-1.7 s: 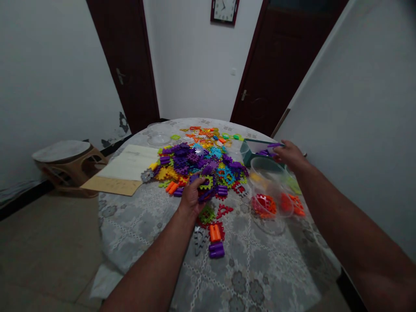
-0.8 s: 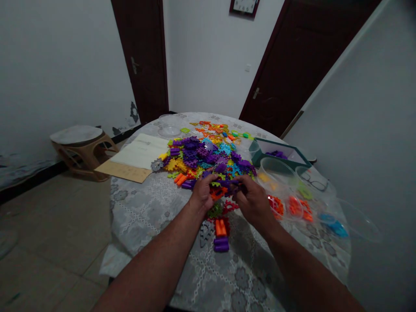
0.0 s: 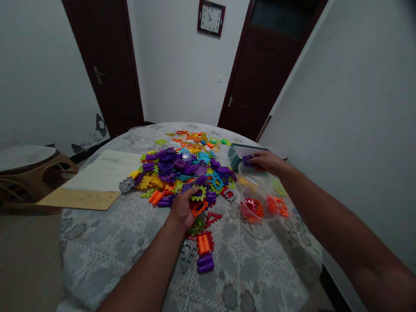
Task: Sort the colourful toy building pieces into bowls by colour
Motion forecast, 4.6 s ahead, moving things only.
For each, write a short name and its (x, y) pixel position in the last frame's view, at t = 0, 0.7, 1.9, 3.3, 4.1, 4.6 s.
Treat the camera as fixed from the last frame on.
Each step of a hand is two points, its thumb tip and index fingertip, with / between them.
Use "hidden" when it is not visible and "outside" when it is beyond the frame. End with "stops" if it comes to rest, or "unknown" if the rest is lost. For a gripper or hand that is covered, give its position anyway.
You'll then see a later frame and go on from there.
lime green square frame piece: (198, 193) (205, 200) (209, 203) (208, 200) (205, 196) (204, 196)
grey square piece: hidden hidden hidden (218, 188) (238, 205) (254, 215)
orange square frame piece: (199, 208) (201, 216) (202, 219) (202, 220) (202, 216) (201, 217)
left hand: (200, 189)/(197, 187) (206, 194)/(208, 189) (209, 197)/(208, 192) (207, 195)/(207, 190) (206, 192)/(206, 188) (206, 189)/(207, 187)
right hand: (248, 162)/(248, 160) (222, 183)/(219, 174) (224, 189)/(222, 190) (223, 190)/(221, 193) (247, 212)/(241, 200) (265, 219)/(257, 210)

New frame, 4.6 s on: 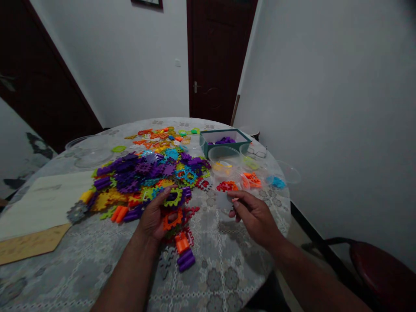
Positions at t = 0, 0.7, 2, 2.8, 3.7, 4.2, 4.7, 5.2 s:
lime green square frame piece: (172, 198) (172, 198) (168, 200) (203, 180) hidden hidden hidden hidden
grey square piece: (223, 201) (250, 189) hidden hidden hidden hidden hidden hidden
purple toothed piece: hidden hidden (171, 211) (177, 200) (177, 203) (177, 209) (182, 212) (202, 168)
orange square frame piece: (172, 220) (173, 219) (173, 222) (173, 221) (176, 225) (177, 234) (177, 242) (174, 229)
left hand: (172, 190)/(175, 188) (169, 190)/(175, 188) (164, 185)/(175, 192) (173, 194)/(176, 190) (172, 191)/(181, 193) (175, 190)/(188, 202) (175, 191)/(194, 207) (168, 186)/(183, 200)
right hand: (233, 202)/(226, 196) (259, 189)/(252, 184) (178, 213)/(168, 205) (212, 179)/(208, 179) (198, 206)/(186, 201) (187, 207)/(176, 206) (185, 204)/(176, 204) (199, 173)/(199, 171)

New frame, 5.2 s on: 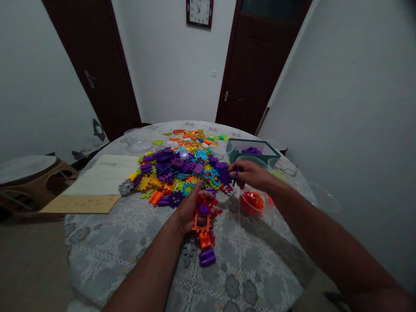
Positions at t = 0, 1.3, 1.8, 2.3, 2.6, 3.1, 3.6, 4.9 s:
small purple piece: (204, 210) (204, 200) (249, 144) hidden hidden hidden hidden hidden
red toothed piece: hidden hidden (203, 198) (203, 197) (203, 197) (213, 198) (260, 194) hidden
orange square frame piece: hidden hidden hidden hidden hidden (203, 203) (202, 196) (209, 194)
left hand: (201, 181)/(212, 197) (199, 182)/(206, 194) (197, 182)/(206, 191) unknown
right hand: (229, 175)/(229, 174) (207, 202)/(198, 197) (248, 149)/(247, 142) (219, 200)/(209, 193) (215, 201)/(208, 200) (223, 203)/(214, 201) (270, 199)/(265, 195) (270, 200)/(260, 194)

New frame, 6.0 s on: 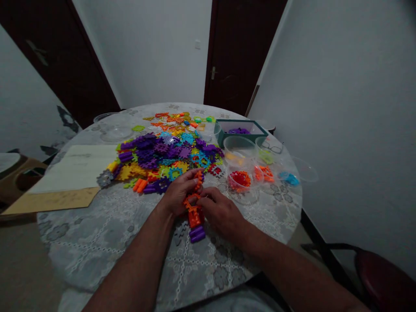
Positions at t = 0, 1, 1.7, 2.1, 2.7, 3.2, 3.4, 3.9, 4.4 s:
orange square frame piece: (192, 202) (265, 180) (288, 167) hidden hidden hidden hidden hidden hidden
orange square frame piece: (198, 182) (196, 181) (200, 181) (198, 182) (211, 187) (284, 162) (282, 163) hidden hidden
left hand: (201, 181)/(203, 170) (201, 177)/(198, 174) (203, 176)/(196, 175) (202, 177)/(199, 177) (207, 181)/(205, 179) (201, 176)/(198, 171) (200, 176)/(197, 170) (198, 175)/(196, 169) (191, 174)/(193, 168)
right hand: (201, 208)/(192, 205) (273, 181)/(272, 176) (292, 168)/(291, 162) (271, 172)/(265, 165) (220, 190)/(216, 183) (291, 166)/(291, 161) (290, 165)/(288, 160) (286, 165)/(281, 158) (216, 210)/(203, 197)

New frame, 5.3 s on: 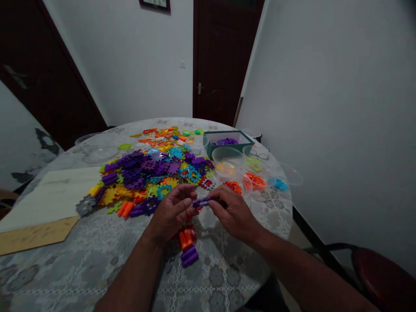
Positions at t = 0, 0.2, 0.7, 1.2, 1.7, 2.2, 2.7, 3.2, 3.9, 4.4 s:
purple square frame piece: (201, 202) (214, 186) hidden hidden hidden hidden hidden hidden hidden hidden
orange double cylinder piece: (186, 238) (186, 238) (186, 238) (186, 238) (187, 239) (184, 210) hidden hidden hidden hidden
left hand: (192, 200)/(192, 188) (190, 196)/(188, 188) (180, 191)/(179, 186) (171, 186)/(173, 186) (203, 264)/(185, 222) (187, 215)/(181, 196) (183, 195)/(180, 185) (180, 194)/(176, 186) (189, 201)/(166, 186) (187, 202)/(170, 184)
right hand: (210, 201)/(207, 202) (220, 184)/(220, 187) (230, 135)/(227, 132) (194, 204)/(181, 195) (198, 200)/(187, 196) (195, 202)/(186, 201) (197, 198)/(187, 197) (193, 198)/(182, 194) (192, 178)/(196, 173) (188, 181)/(190, 177)

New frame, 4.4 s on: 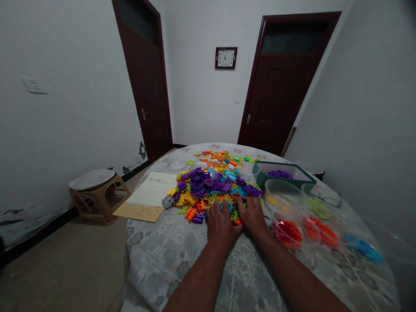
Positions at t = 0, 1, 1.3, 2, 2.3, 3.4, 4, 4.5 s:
handful of mixed colour pieces: hidden (235, 210) (235, 206) (236, 217) (234, 216) (233, 204) (231, 202) (231, 201)
lime green toothed piece: hidden hidden hidden hidden hidden hidden (240, 204) (293, 193)
left hand: (238, 224)/(226, 201) (237, 217)/(234, 199) (237, 213)/(232, 195) (231, 199)/(230, 199) (234, 201)/(230, 197) (226, 197)/(225, 190) (225, 195)/(225, 187) (230, 198)/(229, 191)

